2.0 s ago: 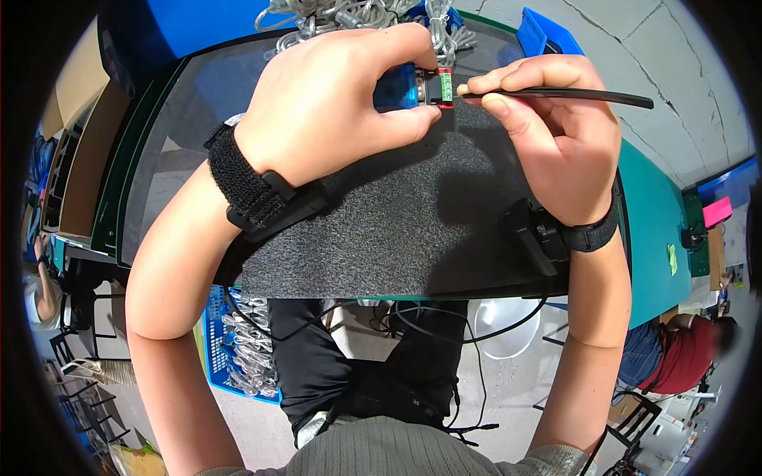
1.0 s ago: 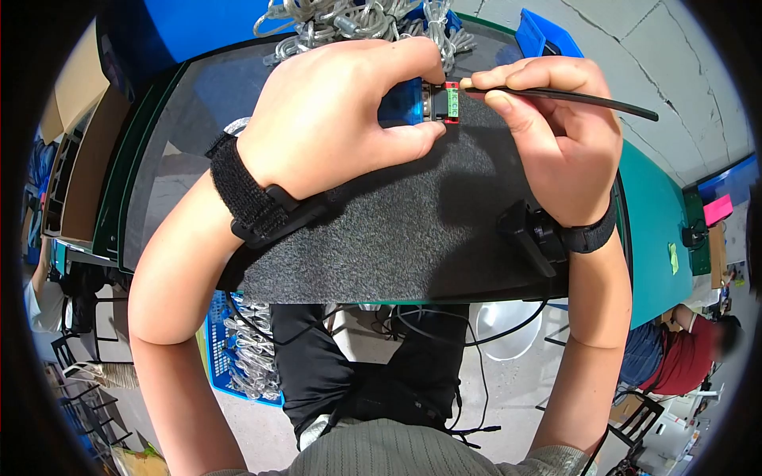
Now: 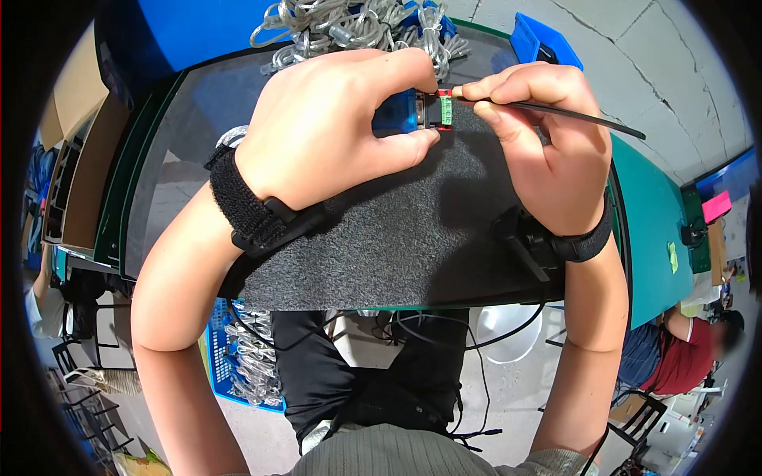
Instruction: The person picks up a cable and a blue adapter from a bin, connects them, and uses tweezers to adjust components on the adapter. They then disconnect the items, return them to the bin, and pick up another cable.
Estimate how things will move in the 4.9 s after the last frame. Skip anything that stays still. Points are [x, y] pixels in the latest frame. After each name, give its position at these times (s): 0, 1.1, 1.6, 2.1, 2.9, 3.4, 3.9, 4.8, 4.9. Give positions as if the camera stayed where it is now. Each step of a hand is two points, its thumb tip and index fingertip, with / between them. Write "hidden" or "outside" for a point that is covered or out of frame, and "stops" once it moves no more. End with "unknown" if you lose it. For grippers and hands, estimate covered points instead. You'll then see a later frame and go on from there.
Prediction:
black tweezers: [552, 109] [564, 110] [567, 107] [561, 110] [557, 134] [619, 70] [662, 95] [641, 159] [641, 162]
coiled silver USB cable with blue adapter: [394, 112] [392, 108] [393, 111] [395, 112] [398, 114] [380, 65] [356, 66] [389, 107] [389, 110]
right hand: [491, 102]/[500, 87] [500, 102]/[513, 88] [501, 104]/[517, 87] [494, 106]/[511, 87] [493, 108]/[509, 105] [608, 65]/[604, 42] [652, 98]/[630, 54] [561, 189]/[582, 154] [559, 192]/[583, 158]

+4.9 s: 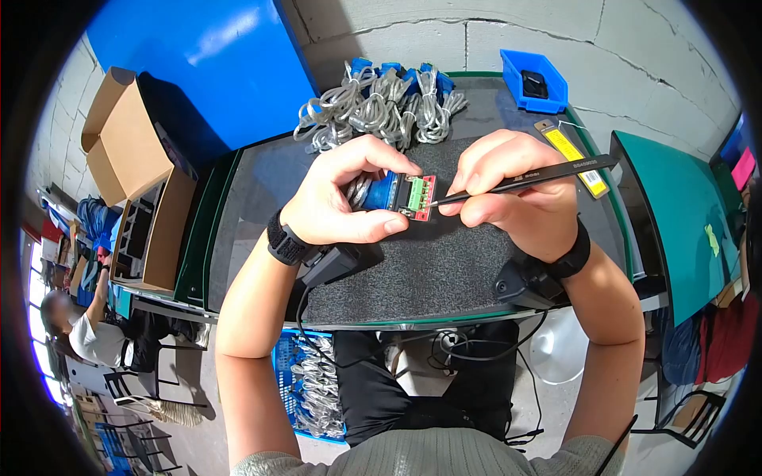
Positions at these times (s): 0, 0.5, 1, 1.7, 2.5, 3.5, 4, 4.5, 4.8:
black tweezers: [526, 180] [535, 185] [531, 197] [530, 191] [535, 207] [537, 187] [536, 196] [543, 182] [536, 171]
coiled silver USB cable with blue adapter: [379, 192] [380, 196] [383, 200] [384, 202] [388, 206] [385, 203] [386, 203] [390, 197] [385, 191]
left hand: [400, 229]/[410, 172] [402, 232]/[413, 176] [403, 237]/[415, 180] [406, 242]/[419, 184] [408, 245]/[422, 187] [406, 244]/[418, 185] [408, 244]/[420, 184] [416, 236]/[423, 176] [414, 233]/[417, 168]
right hand: [462, 219]/[476, 194] [465, 219]/[490, 186] [456, 234]/[477, 200] [454, 224]/[474, 200] [456, 230]/[475, 205] [460, 217]/[485, 183] [457, 218]/[481, 188] [471, 201]/[492, 178] [471, 196]/[498, 168]

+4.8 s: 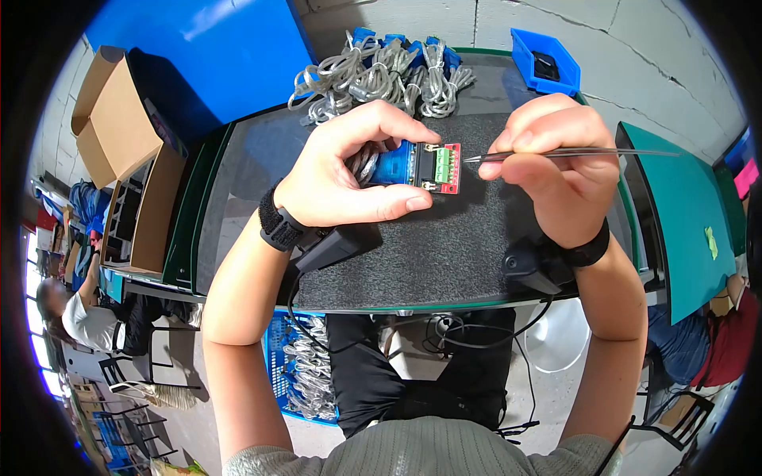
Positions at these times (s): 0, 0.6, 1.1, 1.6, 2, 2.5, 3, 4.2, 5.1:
black tweezers: [569, 152] [565, 162] [563, 169] [555, 163] [540, 176] [531, 188] [539, 179] [535, 158] [538, 150]
coiled silver USB cable with blue adapter: [391, 164] [391, 171] [391, 170] [387, 163] [391, 155] [397, 164] [392, 159] [406, 176] [405, 173]
left hand: [422, 213]/[428, 141] [420, 222]/[428, 145] [419, 224]/[427, 144] [420, 210]/[425, 134] [425, 207]/[426, 125] [426, 213]/[431, 138] [424, 207]/[426, 129] [432, 219]/[435, 149] [431, 212]/[434, 147]
right hand: [493, 175]/[527, 145] [481, 187]/[513, 152] [475, 195]/[509, 163] [474, 195]/[504, 161] [456, 206]/[481, 169] [449, 219]/[468, 183] [457, 208]/[486, 171] [457, 175]/[481, 150] [465, 163]/[485, 145]

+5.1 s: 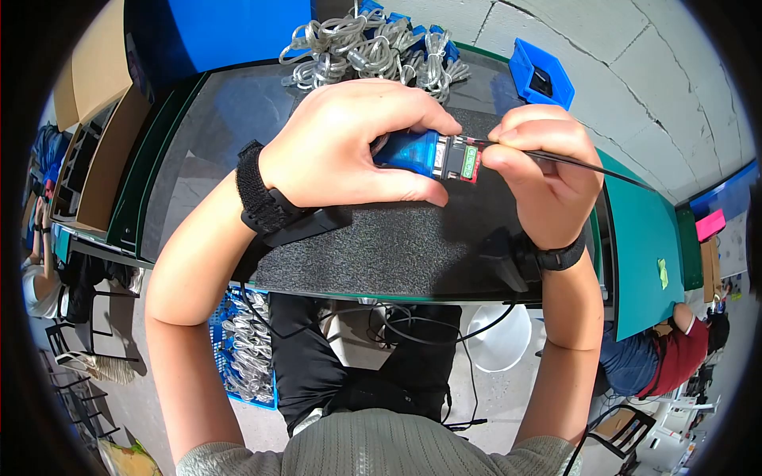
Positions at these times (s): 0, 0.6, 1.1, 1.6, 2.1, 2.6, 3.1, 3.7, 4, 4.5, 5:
black tweezers: [560, 158] [544, 171] [564, 119] [504, 115] [503, 114] [563, 94] [482, 111] [504, 113] stops
coiled silver USB cable with blue adapter: [407, 151] [408, 149] [403, 132] [419, 120] [424, 125] [420, 148] [420, 148] [425, 143] stops
left hand: [426, 198]/[445, 129] [432, 188]/[448, 125] [420, 167]/[434, 104] [403, 158]/[427, 75] [386, 147]/[396, 114] [398, 152]/[404, 124] [391, 152]/[410, 131] [397, 150]/[417, 127] stops
right hand: [479, 153]/[509, 140] [454, 174]/[490, 148] [528, 112]/[527, 109] [447, 147]/[451, 102] [474, 123]/[478, 134] [563, 82]/[524, 82] [469, 114]/[458, 104] [475, 117]/[473, 107] [470, 120]/[467, 111] [475, 122]/[473, 111] [477, 122]/[472, 114]

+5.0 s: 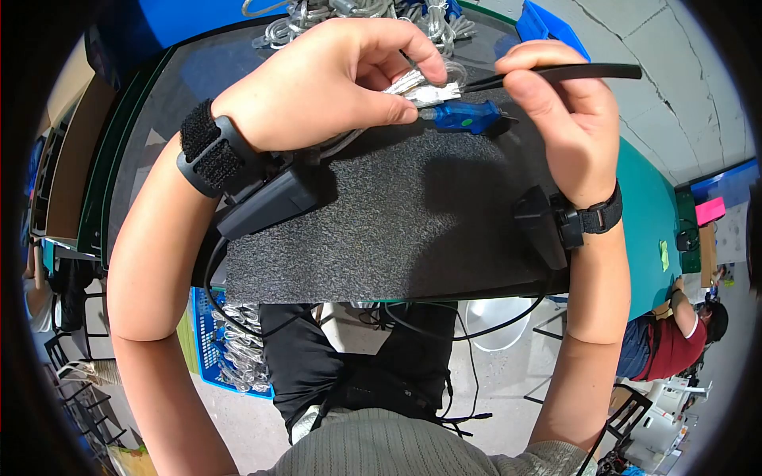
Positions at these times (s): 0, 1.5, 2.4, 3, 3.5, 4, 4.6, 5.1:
black tweezers: [551, 73] [504, 77] [562, 64] [558, 74] [572, 86] [550, 89] [592, 58] [585, 77]
coiled silver USB cable with blue adapter: [437, 106] [452, 118] [441, 132] [436, 134] [431, 134] [430, 137] [449, 123] [458, 123]
left hand: [403, 111]/[432, 83] [418, 105]/[420, 70] [414, 109]/[428, 84] [408, 108]/[422, 87] [404, 109]/[415, 87] [405, 110]/[415, 90] [423, 110]/[422, 82] [429, 117]/[424, 87]
right hand: [513, 74]/[505, 64] [478, 93]/[469, 107] [561, 57]/[531, 42] [525, 71]/[516, 64] [529, 82]/[526, 74] [513, 89]/[510, 81] [609, 53]/[572, 32] [573, 73]/[542, 64]

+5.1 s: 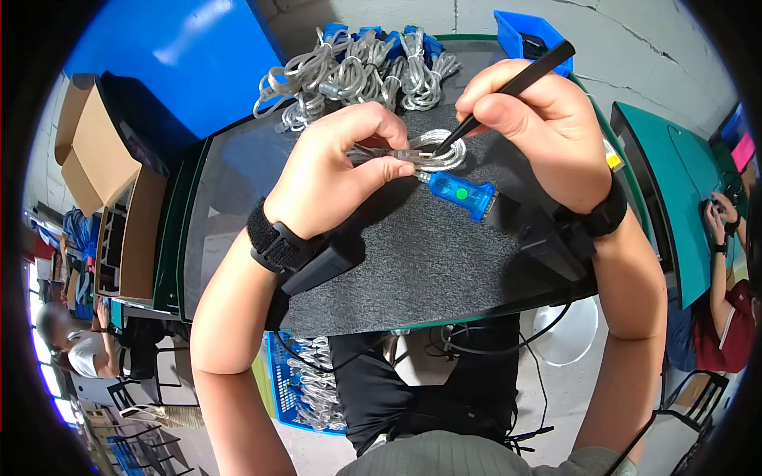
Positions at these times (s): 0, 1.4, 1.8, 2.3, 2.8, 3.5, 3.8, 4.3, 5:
black tweezers: [502, 95] [526, 110] [527, 108] [522, 124] [548, 92] [568, 44] [594, 42] [607, 39] [502, 108]
coiled silver USB cable with blue adapter: [433, 170] [430, 160] [423, 160] [422, 161] [414, 163] [439, 184] [460, 180] [406, 19] hidden
left hand: [410, 172]/[397, 151] [407, 163]/[381, 151] [407, 163]/[378, 150] [407, 164]/[380, 148] [403, 161]/[385, 135] [436, 210]/[447, 149] [464, 195]/[451, 154] [413, 27]/[380, 21] unknown
right hand: [484, 101]/[466, 101] [484, 132]/[485, 104] [486, 121]/[486, 97] [479, 148]/[481, 117] [543, 81]/[515, 69] [580, 23]/[554, 34] [614, 29]/[586, 31] [621, 23]/[596, 28] [488, 81]/[491, 107]

